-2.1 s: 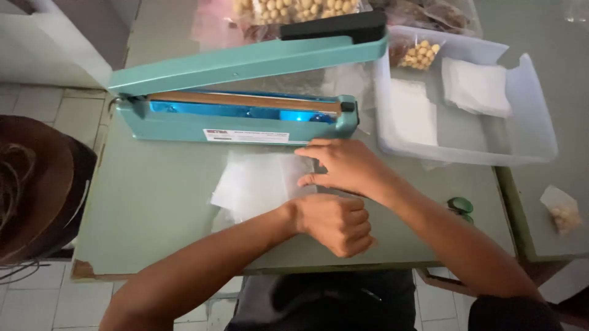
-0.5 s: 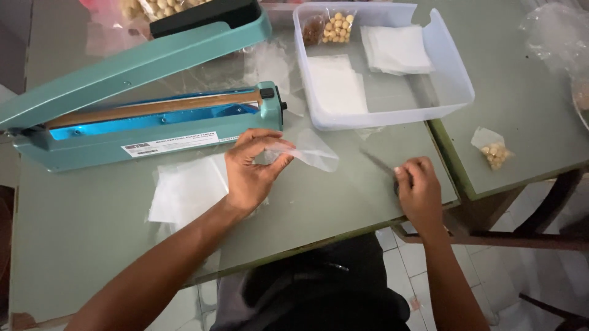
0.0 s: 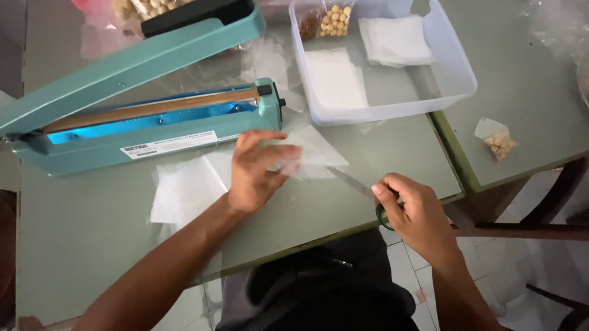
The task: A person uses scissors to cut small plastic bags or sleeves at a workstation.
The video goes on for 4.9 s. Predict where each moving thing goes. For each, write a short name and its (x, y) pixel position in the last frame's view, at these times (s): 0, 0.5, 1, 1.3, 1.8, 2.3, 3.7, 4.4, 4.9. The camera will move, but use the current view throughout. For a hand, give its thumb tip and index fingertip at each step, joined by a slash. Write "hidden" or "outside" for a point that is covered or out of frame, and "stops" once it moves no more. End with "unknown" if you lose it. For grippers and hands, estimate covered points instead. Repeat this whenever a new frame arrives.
green-handled scissors: (370, 194) (348, 184) (325, 180) (324, 180) (324, 176) (331, 170) (336, 164) (342, 159) (333, 159)
small clear plastic bag: (311, 153) (321, 162) (319, 161) (317, 161) (319, 161) (321, 160) stops
left hand: (296, 159)/(299, 154) (317, 211)/(331, 172) (318, 212)/(333, 179) (317, 215)/(333, 179) (318, 216)/(336, 178) (319, 219)/(328, 170) (317, 220)/(329, 178) (315, 218)/(331, 184) (320, 218)/(327, 166)
right hand: (377, 185)/(380, 205) (360, 197)/(361, 179) (336, 192)/(337, 188) (337, 193)/(344, 194) (332, 188)/(351, 197) (343, 182)/(363, 194) (347, 173)/(366, 189) stops

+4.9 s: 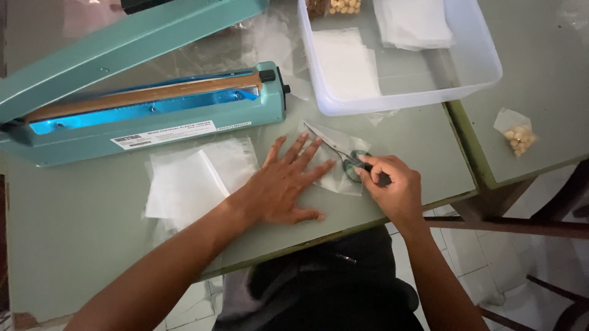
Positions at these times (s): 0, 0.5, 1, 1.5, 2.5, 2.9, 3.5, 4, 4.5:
green-handled scissors: (343, 154) (343, 156) (352, 180) (407, 156) (397, 152) stops
small clear plastic bag: (335, 157) (335, 157) (334, 160) (318, 165) (323, 185) (457, 17) hidden hidden hidden
left hand: (327, 219)/(336, 162) (326, 220)/(336, 160) (325, 211)/(334, 163) (309, 168)/(308, 159) (307, 151)/(304, 151) (308, 170)/(309, 157) (308, 173)/(309, 173) (314, 179)/(308, 188) (319, 187)/(308, 199)
right hand: (356, 170)/(376, 185) (360, 170)/(377, 186) (381, 184)/(396, 197) (431, 169)/(426, 169) (350, 207)/(344, 198) (481, 4)/outside (355, 40)/(350, 42) (214, 180)/(214, 162) (211, 175)/(209, 157)

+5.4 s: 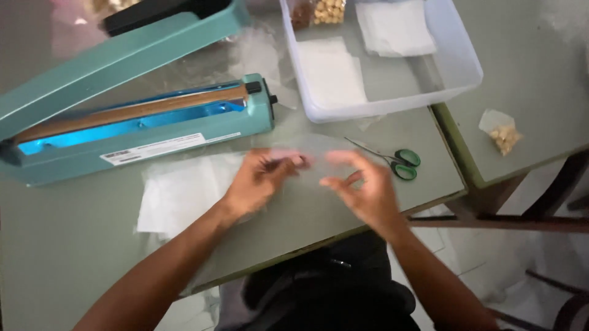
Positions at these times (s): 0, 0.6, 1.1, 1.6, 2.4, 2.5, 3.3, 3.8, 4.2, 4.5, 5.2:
green-handled scissors: (387, 158) (406, 171) (359, 185) (418, 166) (340, 180) (335, 186) (350, 173) (333, 191) (331, 190) (338, 178) (340, 173)
small clear plastic bag: (313, 160) (303, 155) (313, 164) (310, 161) (313, 181) (310, 187) (322, 170) (326, 171) (323, 169) stops
left hand: (300, 165)/(310, 161) (293, 157)/(295, 152) (301, 164)/(309, 149) (306, 173)/(293, 166) (312, 194)/(311, 181) (311, 196)/(313, 176) (303, 191)/(304, 155) (308, 194)/(309, 153) (306, 194)/(305, 149) (303, 195)/(302, 149) (303, 181)/(295, 141)
right hand: (321, 180)/(327, 158) (407, 171)/(405, 167) (372, 192)/(363, 188) (422, 160)/(450, 152) (344, 175)/(344, 161) (339, 181)/(335, 171) (361, 184)/(376, 155) (353, 194)/(351, 187) (346, 196)/(348, 188) (353, 180)/(360, 173) (355, 178)/(360, 172)

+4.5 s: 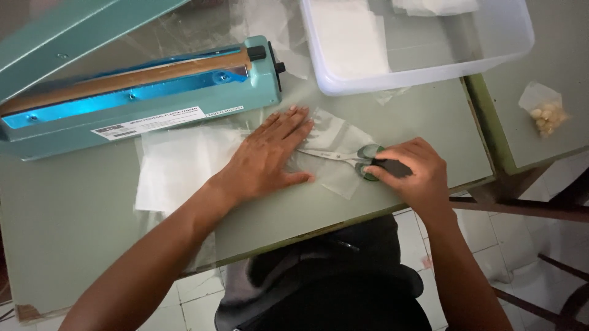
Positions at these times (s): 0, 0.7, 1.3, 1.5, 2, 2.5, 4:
green-handled scissors: (352, 159) (354, 153) (352, 147) (353, 147) (352, 159) (362, 169) (408, 132)
small clear plastic bag: (335, 151) (334, 147) (334, 152) (333, 153) (332, 157) (332, 158) outside
left hand: (311, 178)/(313, 126) (313, 163)/(305, 116) (316, 173)/(307, 116) (316, 177)/(309, 121) (314, 185)/(310, 124) (315, 193)/(313, 124) (309, 160)/(308, 159)
right hand: (369, 163)/(377, 155) (371, 161)/(377, 154) (367, 159)/(370, 148) (370, 159)/(367, 152) (372, 171)/(367, 169) (394, 167)/(382, 168) outside

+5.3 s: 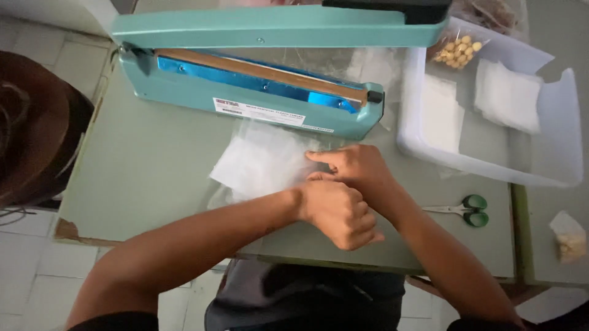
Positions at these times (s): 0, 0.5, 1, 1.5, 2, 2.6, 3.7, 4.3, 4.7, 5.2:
green-handled scissors: (457, 210) (457, 210) (454, 216) (456, 225) (417, 214) (403, 214) (400, 204) (403, 201) (409, 202) (407, 199)
small clear plastic bag: (296, 164) (394, 170) (385, 141) (404, 179) (393, 196) (398, 189) (396, 183) (397, 182) (401, 183) (401, 188)
left hand: (385, 232)/(350, 231) (394, 213)/(374, 185) (389, 156)/(383, 155) (389, 184)/(390, 189) (377, 214)/(385, 202) (377, 208)/(389, 197) (372, 243)/(398, 210) (371, 242)/(398, 212) (371, 244)/(395, 198) (372, 244)/(399, 206)
right hand: (311, 180)/(308, 160) (396, 183)/(399, 195) (452, 210)/(456, 194) (446, 221)/(462, 224) (415, 213)/(429, 216) (416, 232)/(418, 215) (412, 216)/(426, 212) stops

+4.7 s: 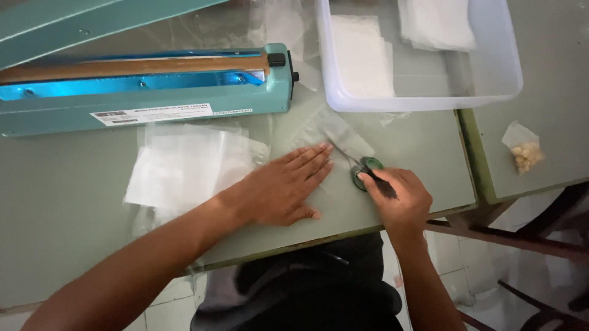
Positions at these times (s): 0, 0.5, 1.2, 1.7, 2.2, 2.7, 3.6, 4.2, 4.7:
green-handled scissors: (354, 163) (352, 160) (379, 162) (412, 161) stops
small clear plastic bag: (335, 148) (336, 153) (327, 158) (327, 149) (459, 5) hidden hidden hidden hidden
small clear plastic bag: hidden hidden hidden hidden hidden hidden (193, 152) (313, 141) (321, 154)
left hand: (319, 219)/(334, 165) (320, 220)/(339, 172) (315, 200)/(322, 180) (307, 158)/(309, 152) (322, 176)/(329, 134) (325, 192)/(307, 186) (315, 203)/(301, 197) (308, 139)/(300, 113) (311, 151)/(304, 130)
right hand: (361, 175)/(375, 172) (360, 177)/(374, 170) (399, 171)/(403, 162) (394, 166)/(414, 134) (495, 2)/outside outside (205, 141)/(220, 139) (338, 143)/(337, 144) (348, 168)/(358, 154)

